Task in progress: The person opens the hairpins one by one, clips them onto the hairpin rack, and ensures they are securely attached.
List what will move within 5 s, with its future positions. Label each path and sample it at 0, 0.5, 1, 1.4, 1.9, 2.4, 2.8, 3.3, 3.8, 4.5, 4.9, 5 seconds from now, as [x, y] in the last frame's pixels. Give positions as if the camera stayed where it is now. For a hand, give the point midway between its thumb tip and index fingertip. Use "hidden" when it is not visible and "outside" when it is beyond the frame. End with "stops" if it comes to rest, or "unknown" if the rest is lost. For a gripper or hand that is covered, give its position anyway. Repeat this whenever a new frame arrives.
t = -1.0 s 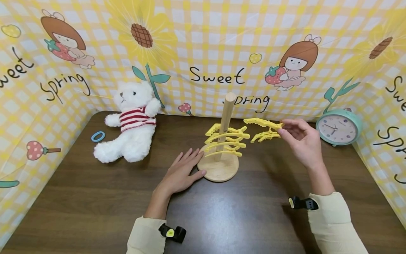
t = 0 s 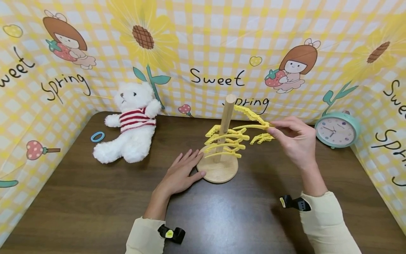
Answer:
yellow hair clip: [252, 120] [243, 124] [229, 125] stops
right hand: [262, 128] [251, 129] [240, 129] [238, 129] [237, 128] [239, 127] [248, 121] [254, 122] [265, 121] [272, 124] stops

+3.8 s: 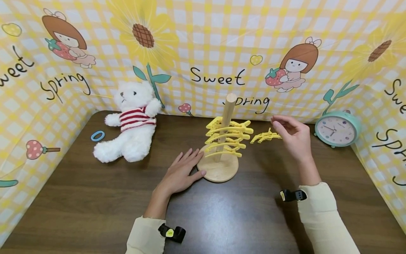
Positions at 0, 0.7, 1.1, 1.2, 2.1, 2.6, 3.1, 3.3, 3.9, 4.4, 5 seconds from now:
yellow hair clip: [269, 137] [269, 137] [269, 137] [269, 137] [272, 138] [272, 139] [270, 136] [269, 134] [265, 130] [263, 125] [267, 118]
right hand: [265, 121] [272, 123] [274, 122] [273, 124] [273, 136] [273, 138] [273, 136] [272, 135] [270, 131] [272, 128] [275, 120]

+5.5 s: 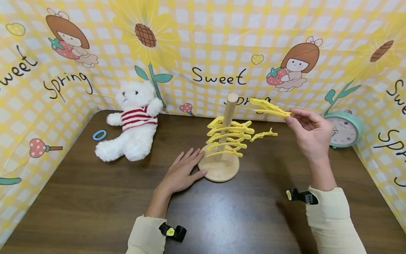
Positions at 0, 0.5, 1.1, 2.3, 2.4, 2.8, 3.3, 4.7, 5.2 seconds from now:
yellow hair clip: [270, 109] [262, 111] [248, 114] [230, 116] stops
right hand: [280, 114] [272, 116] [256, 119] [238, 121] [238, 120] [238, 120] [240, 119] [260, 117] [260, 117]

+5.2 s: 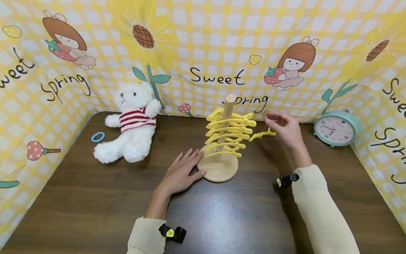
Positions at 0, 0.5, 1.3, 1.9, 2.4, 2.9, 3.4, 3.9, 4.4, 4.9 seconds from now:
yellow hair clip: [261, 134] [261, 134] [259, 136] [257, 134] [256, 131] [257, 129] [257, 127] [257, 120] [258, 111] [259, 102]
right hand: [259, 117] [261, 119] [261, 133] [261, 133] [261, 129] [262, 126] [261, 126] [264, 120] [268, 113] [271, 105]

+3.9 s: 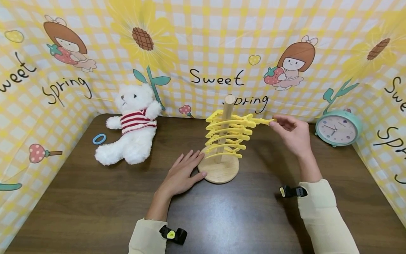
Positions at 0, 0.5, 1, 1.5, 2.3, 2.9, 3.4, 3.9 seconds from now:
yellow hair clip: [258, 121] [258, 111] [259, 102] [260, 97] [240, 103] [232, 105] stops
right hand: [264, 120] [268, 113] [271, 106] [272, 102] [253, 107] [243, 109] stops

